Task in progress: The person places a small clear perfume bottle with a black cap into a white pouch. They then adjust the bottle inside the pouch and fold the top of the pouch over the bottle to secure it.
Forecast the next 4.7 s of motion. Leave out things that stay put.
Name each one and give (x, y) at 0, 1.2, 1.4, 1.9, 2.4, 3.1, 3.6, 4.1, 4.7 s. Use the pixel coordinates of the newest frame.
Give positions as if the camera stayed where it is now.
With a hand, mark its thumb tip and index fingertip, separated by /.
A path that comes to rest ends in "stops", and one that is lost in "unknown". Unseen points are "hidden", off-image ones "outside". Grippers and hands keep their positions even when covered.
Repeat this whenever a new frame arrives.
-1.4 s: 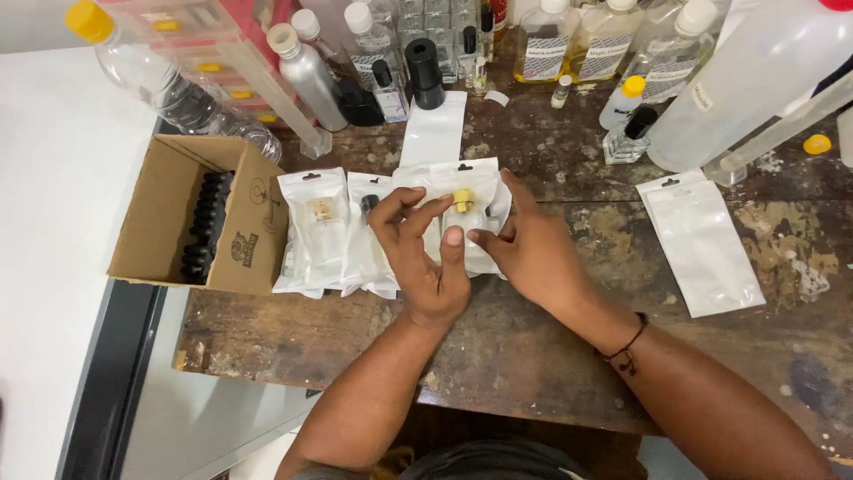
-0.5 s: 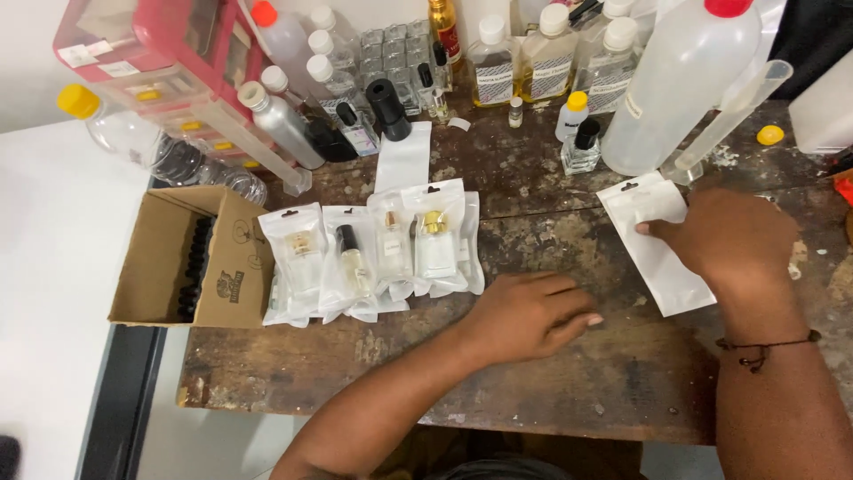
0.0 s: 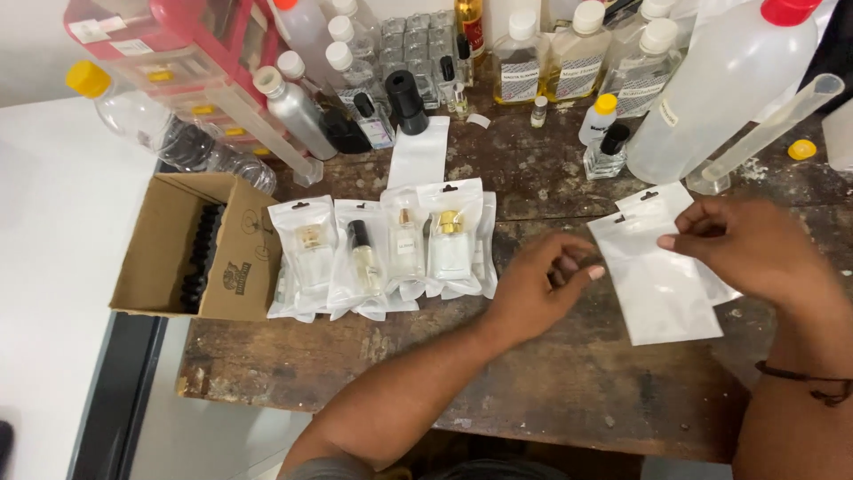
white pouch: (654, 277) (556, 255) (558, 261) (584, 285) (556, 278) (541, 267) (552, 276) (543, 265) (522, 257)
small clear perfume bottle with black cap: (606, 153) (606, 153) (606, 153) (606, 153) (606, 153) (604, 169) (605, 171) (671, 211) (635, 226)
left hand: (595, 276)/(591, 254) (594, 284)/(556, 207) (597, 283)/(565, 213) (605, 313)/(591, 247) (597, 286)/(571, 232) (592, 278)/(563, 220) (596, 291)/(566, 223) (599, 283)/(559, 218) (584, 266)/(550, 213)
right hand: (660, 241)/(678, 247) (622, 219)/(618, 239) (653, 195)/(657, 203) (578, 281)/(570, 269) (608, 197)/(639, 125) (605, 190)/(613, 164) (605, 185)/(606, 159) (679, 220)/(694, 171) (622, 239)/(648, 195)

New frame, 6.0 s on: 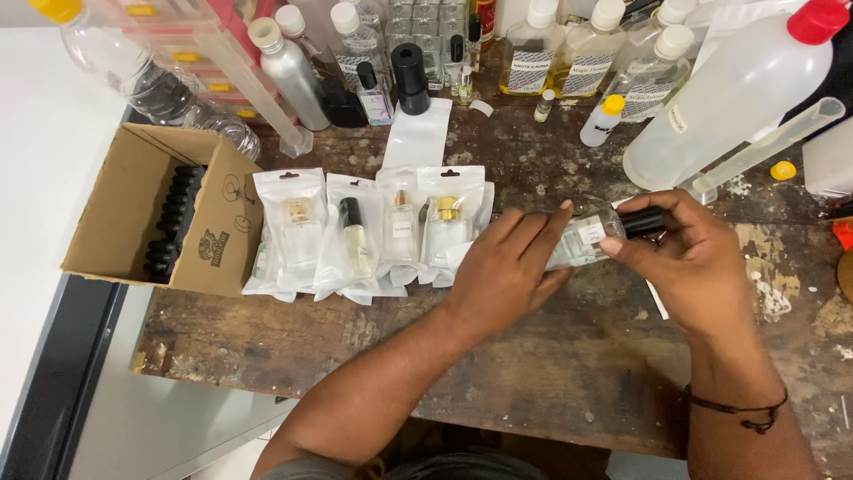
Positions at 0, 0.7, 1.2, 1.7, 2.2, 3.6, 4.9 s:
white pouch: (549, 253) (541, 252) (544, 258) (544, 248) (538, 253) (526, 258) (527, 312)
small clear perfume bottle with black cap: (602, 235) (585, 240) (586, 243) (593, 237) (581, 248) (564, 253) (584, 239)
left hand: (570, 269)/(566, 207) (551, 273)/(558, 206) (552, 265)/(565, 212) (561, 273)/(550, 198) (545, 276)/(527, 227) (522, 277)/(518, 242) (576, 277)/(563, 251)
right hand: (605, 241)/(626, 212) (582, 246)/(607, 226) (579, 250)/(595, 224) (590, 235)/(591, 219) (565, 252)/(576, 227) (555, 248)/(577, 238) (582, 247)/(596, 184)

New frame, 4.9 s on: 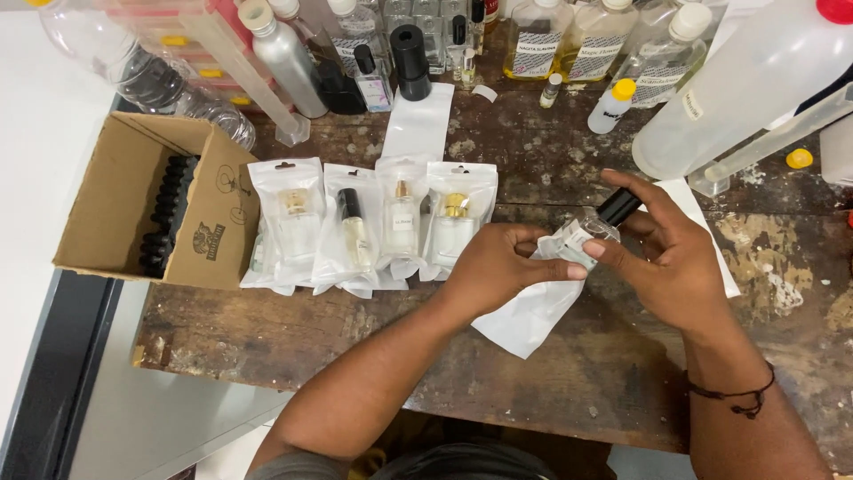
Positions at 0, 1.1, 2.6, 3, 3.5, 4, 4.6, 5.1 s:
white pouch: (530, 307) (551, 289) (614, 177) (601, 188) (596, 190) (599, 192) (587, 208) (587, 213)
small clear perfume bottle with black cap: (590, 232) (614, 216) (645, 222) (622, 237) (628, 233) (608, 239) (656, 227) (626, 228)
left hand: (582, 273)/(568, 244) (589, 272)/(541, 231) (628, 237)/(596, 145) (622, 253)/(560, 143) (609, 245)/(590, 151) (592, 263)/(590, 157) (607, 265)/(581, 168) (609, 273)/(588, 173)
right hand: (589, 240)/(604, 173) (611, 216)/(642, 160) (645, 237)/(684, 174) (624, 255)/(655, 191) (633, 249)/(666, 182) (609, 251)/(629, 187) (676, 240)/(696, 163) (628, 237)/(660, 176)

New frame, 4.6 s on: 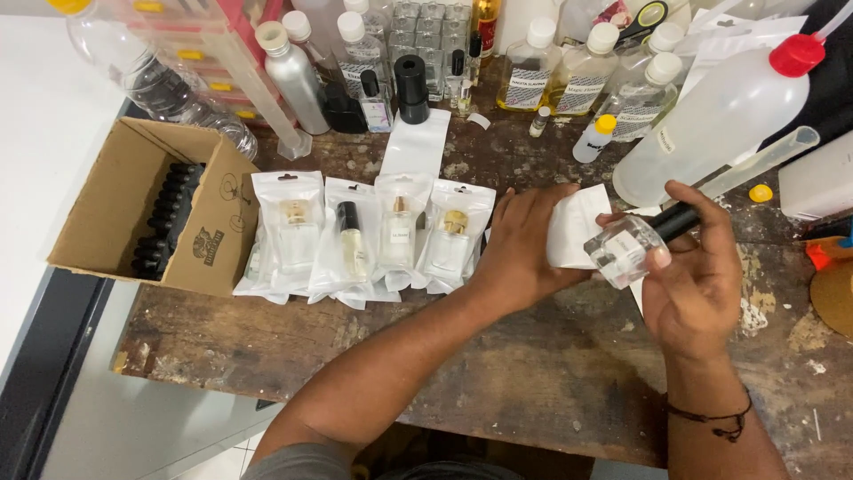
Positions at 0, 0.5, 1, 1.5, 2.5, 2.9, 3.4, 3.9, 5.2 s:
white pouch: (574, 227) (575, 231) (584, 239) (577, 237) (572, 263) (567, 264) (555, 178) (563, 160) (567, 164)
small clear perfume bottle with black cap: (637, 244) (610, 245) (674, 221) (647, 230) (624, 260) (607, 267) (624, 230) (610, 232) (598, 235)
left hand: (592, 280)/(569, 189) (594, 288)/(576, 194) (607, 278)/(582, 196) (605, 272)/(582, 197) (584, 284)/(599, 229) (569, 286)/(610, 228) (609, 258)/(563, 224) (573, 218)/(573, 209) (585, 231)/(569, 218)
right hand: (655, 256)/(671, 188) (612, 253)/(640, 198) (683, 226)/(732, 193) (659, 221)/(684, 216) (624, 260)/(627, 227) (611, 271)/(604, 233) (639, 229)/(644, 203) (619, 232)/(639, 202) (607, 238)/(617, 214)

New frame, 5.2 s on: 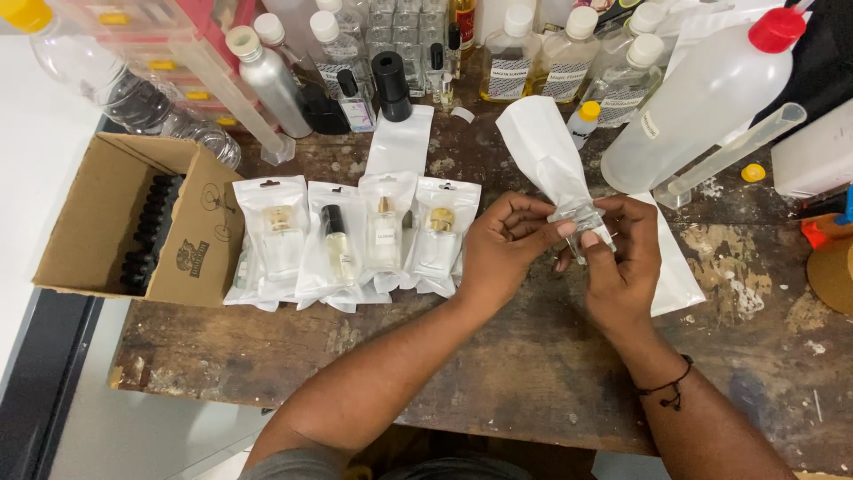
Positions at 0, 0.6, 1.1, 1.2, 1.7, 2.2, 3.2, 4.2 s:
white pouch: (546, 157) (549, 162) (556, 148) (556, 151) (559, 158) (546, 161) (563, 156) (552, 132)
left hand: (567, 225)/(552, 212) (572, 236)/(567, 211) (570, 229)/(558, 207) (571, 228)/(558, 210) (575, 236)/(564, 221) (579, 243)/(565, 224) (579, 233)/(560, 225) (567, 222)/(538, 184)
right hand: (591, 230)/(600, 205) (608, 229)/(616, 199) (595, 226)/(611, 209) (594, 229)/(619, 199) (590, 235)/(608, 210) (596, 237)/(611, 210) (598, 236)/(618, 220) (577, 230)/(625, 184)

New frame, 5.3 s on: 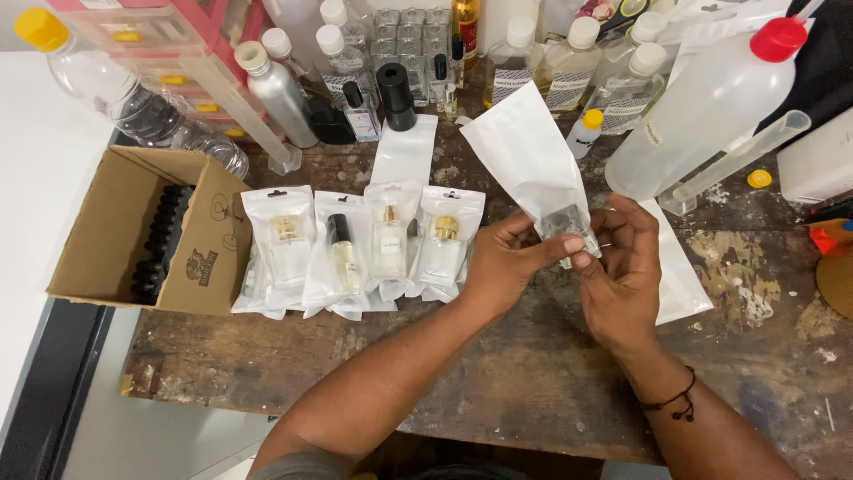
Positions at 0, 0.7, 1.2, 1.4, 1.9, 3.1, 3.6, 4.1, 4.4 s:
white pouch: (528, 157) (509, 159) (510, 161) (510, 160) (519, 153) (483, 194) (478, 197) (507, 162) (478, 176)
small clear perfume bottle with black cap: (569, 236) (564, 226) (565, 227) (564, 229) (569, 230) (560, 251) (559, 252) (569, 238) (546, 249)
left hand: (577, 240)/(562, 208) (572, 229)/(550, 200) (567, 237)/(554, 218) (571, 235)/(557, 220) (571, 238)/(556, 218) (509, 239)/(518, 198) (500, 246)/(510, 195) (505, 241)/(512, 182) (539, 251)/(532, 144)
right hand: (578, 244)/(618, 195) (570, 245)/(610, 192) (580, 245)/(612, 191) (581, 247)/(607, 195) (588, 244)/(603, 194) (583, 259)/(589, 200) (585, 260)/(591, 200) (596, 244)/(592, 195) (566, 254)/(568, 209)

